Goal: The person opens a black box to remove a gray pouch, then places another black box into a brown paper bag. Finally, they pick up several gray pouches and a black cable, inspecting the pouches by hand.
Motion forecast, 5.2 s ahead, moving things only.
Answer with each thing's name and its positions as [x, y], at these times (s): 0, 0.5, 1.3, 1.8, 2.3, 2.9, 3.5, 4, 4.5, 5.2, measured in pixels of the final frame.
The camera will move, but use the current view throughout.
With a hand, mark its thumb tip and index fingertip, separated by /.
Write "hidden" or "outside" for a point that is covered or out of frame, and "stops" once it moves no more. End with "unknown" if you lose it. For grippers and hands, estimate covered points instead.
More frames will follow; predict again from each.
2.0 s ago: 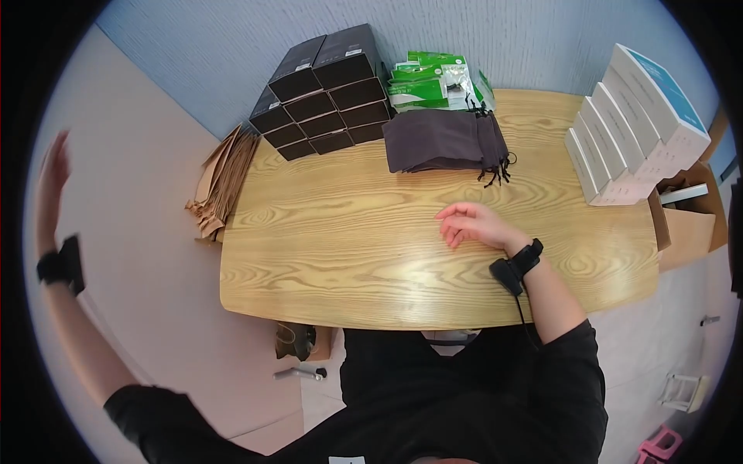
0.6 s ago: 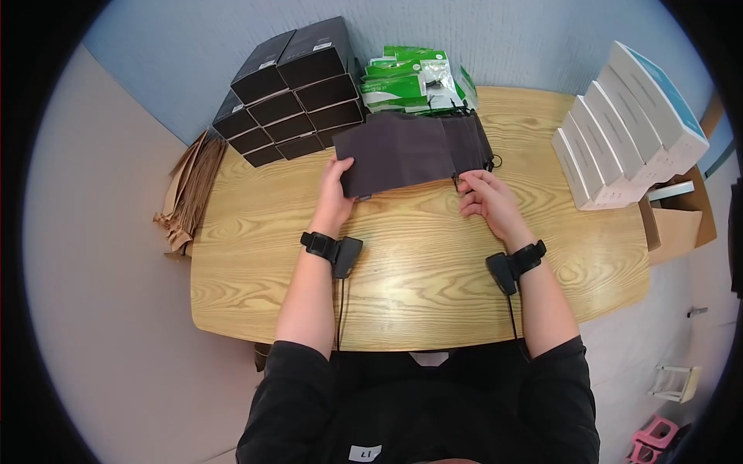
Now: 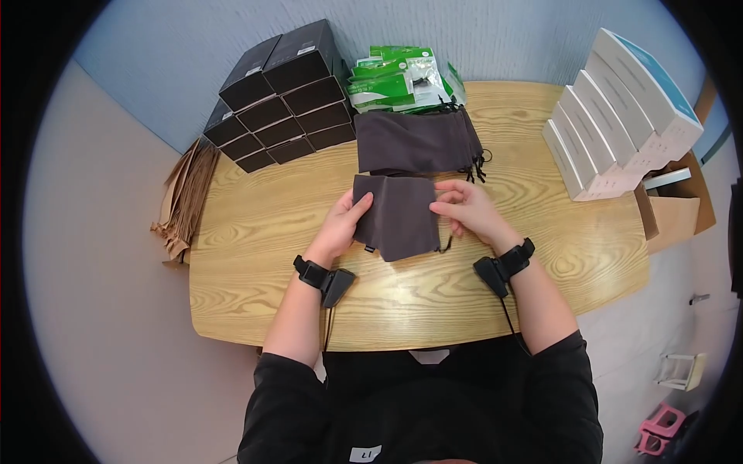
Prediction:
gray drawstring pouch: [397, 216] [393, 208] [376, 215] [387, 206] [408, 221] [412, 206] [409, 207] [415, 221] [411, 212] [391, 224]
left hand: [367, 193]/[375, 184] [351, 187]/[357, 183] [421, 234]/[402, 247] [398, 215]/[384, 232] [366, 201]/[344, 193] [357, 184]/[356, 198] [367, 193]/[370, 187] [391, 206]/[395, 203] [378, 196]/[375, 188] [355, 203]/[358, 205]
right hand: [433, 208]/[434, 194] [448, 189]/[447, 192] [418, 220]/[425, 223] [433, 214]/[423, 208] [427, 221]/[423, 210] [433, 220]/[432, 214] [419, 231]/[413, 209] [420, 236]/[417, 221] [433, 212]/[436, 209] [517, 155]/[513, 158]

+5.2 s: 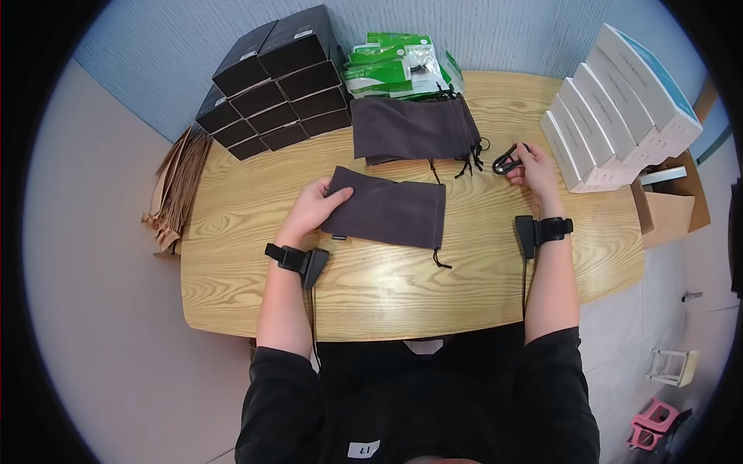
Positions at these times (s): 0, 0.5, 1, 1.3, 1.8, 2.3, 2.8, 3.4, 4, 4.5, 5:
coiled black cable: [509, 160] [508, 160] [514, 154] [516, 149] [506, 144] [505, 147] [488, 183] [503, 191] [520, 153] stops
left hand: [351, 190]/[353, 192] [349, 187]/[349, 195] [337, 184]/[333, 182] [335, 179]/[333, 180] unknown
right hand: [516, 144]/[511, 147] [518, 145]/[510, 143] [521, 147]/[518, 148] [525, 148]/[520, 144] [521, 145]/[528, 157] [518, 154]/[526, 163] [502, 183]/[512, 201] [513, 184]/[526, 207] [530, 164]/[521, 150] [482, 152]/[486, 141] [463, 162]/[466, 153]

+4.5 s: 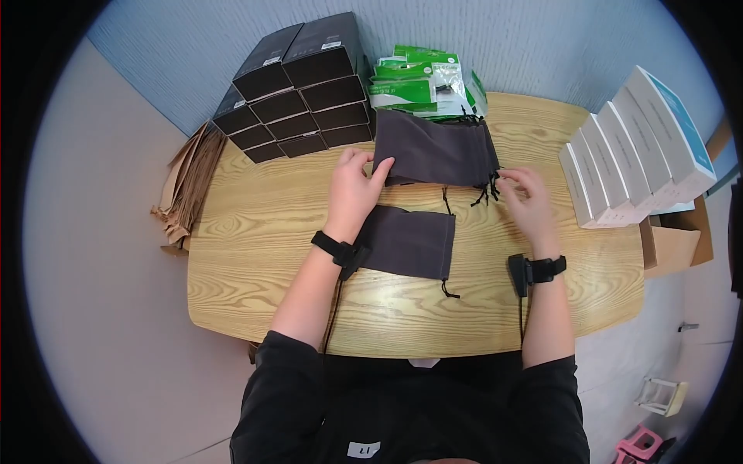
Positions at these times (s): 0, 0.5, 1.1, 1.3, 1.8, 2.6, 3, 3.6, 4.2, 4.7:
gray drawstring pouch: [432, 148] [437, 152] [419, 193] [411, 202] [411, 210] [423, 208] [435, 217] [438, 228] [405, 231] [398, 252]
coiled black cable: hidden hidden hidden hidden hidden hidden hidden hidden [547, 185] [538, 202]
left hand: [391, 161]/[375, 168] [396, 156]/[392, 154] [371, 194]/[376, 188] [379, 211]/[381, 209] [380, 216]/[384, 214] [376, 207]/[380, 208] [393, 220]/[396, 218] [404, 226]/[408, 223] [361, 220]/[353, 204] [348, 205]/[333, 187]
right hand: [501, 185]/[506, 174] [480, 191]/[485, 182] [482, 207]/[480, 195] [466, 221]/[457, 201] [464, 209]/[461, 193] [464, 218]/[456, 208] [461, 219]/[455, 216] [455, 242]/[450, 219] [549, 173]/[547, 173] [493, 175]/[503, 171]

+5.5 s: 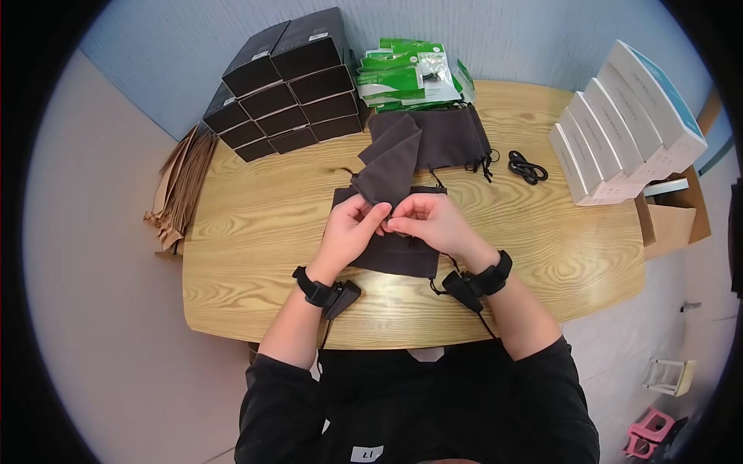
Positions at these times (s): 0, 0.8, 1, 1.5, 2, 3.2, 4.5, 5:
gray drawstring pouch: [390, 166] [403, 171] [412, 166] [431, 189] [415, 205] [413, 212] [390, 240] [390, 240]
gray drawstring pouch: [441, 137] [441, 137] [441, 137] [441, 137] [441, 137] [441, 137] [415, 140] [414, 139]
left hand: [384, 204]/[385, 209] [403, 227]/[392, 227] [378, 200]/[385, 193] [357, 185]/[379, 191] [381, 199]/[394, 201] [390, 212]/[392, 213] [339, 205]/[326, 200] [348, 202]/[334, 188]
right hand: [392, 221]/[394, 220] [425, 199]/[420, 186] [435, 188]/[429, 172] [439, 191]/[430, 174] [439, 182]/[436, 169] [420, 212]/[419, 202] [469, 147]/[481, 147] [467, 137]/[475, 135]

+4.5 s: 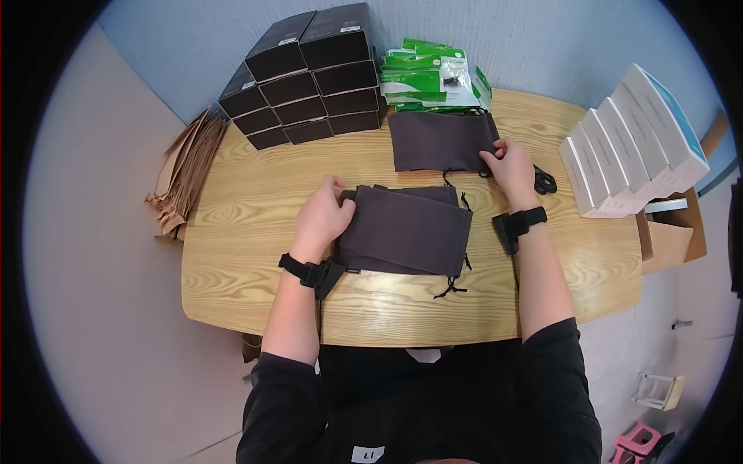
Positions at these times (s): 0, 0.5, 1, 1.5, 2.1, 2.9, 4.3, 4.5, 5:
gray drawstring pouch: [441, 142] [442, 140] [421, 173] [413, 173] [409, 183] [425, 197] [407, 208] [418, 216] [394, 223]
left hand: [355, 199]/[341, 194] [365, 198]/[350, 182] [360, 167]/[396, 177] [336, 162]/[359, 161] [337, 165]/[355, 151] [392, 188]/[400, 186] [378, 192]/[390, 184] [384, 193]/[384, 191] [350, 196]/[337, 207]
right hand: [485, 153]/[496, 154] [484, 143]/[493, 141] [460, 165]/[444, 147] [453, 192]/[446, 172] [448, 211]/[431, 196] [436, 213]/[428, 202] [546, 163]/[553, 161] [548, 172]/[554, 168] [474, 194]/[494, 210]

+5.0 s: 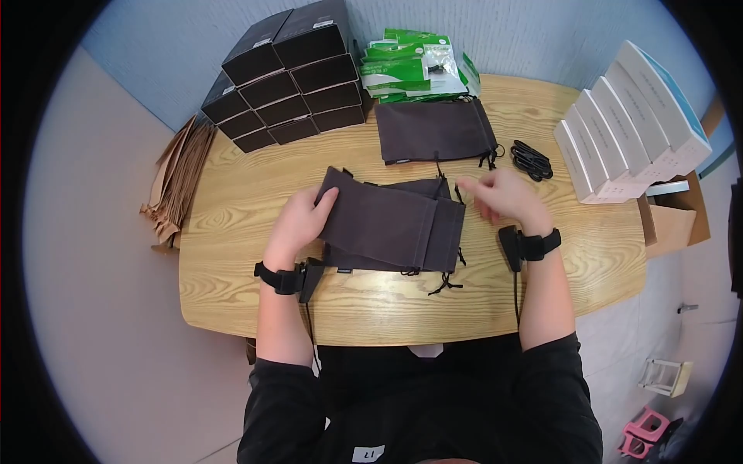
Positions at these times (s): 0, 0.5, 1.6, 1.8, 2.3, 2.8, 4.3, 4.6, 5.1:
gray drawstring pouch: [378, 220] [382, 212] [375, 211] [376, 221] [380, 216] [368, 220] [363, 229] [363, 229] [274, 207]
left hand: [335, 195]/[324, 207] [349, 181]/[364, 178] [316, 192]/[319, 197] [333, 210]/[317, 220] [335, 200]/[328, 212] [320, 214]/[306, 228] [313, 211]/[300, 211] [326, 226]/[313, 216] [242, 216]/[226, 212]
right hand: [464, 184]/[486, 200] [434, 215]/[447, 226] [441, 202]/[448, 211] [432, 209]/[454, 222] [431, 197]/[449, 207] [418, 206]/[428, 204] [428, 195]/[436, 198] [478, 141]/[492, 137] [476, 137]/[474, 137]

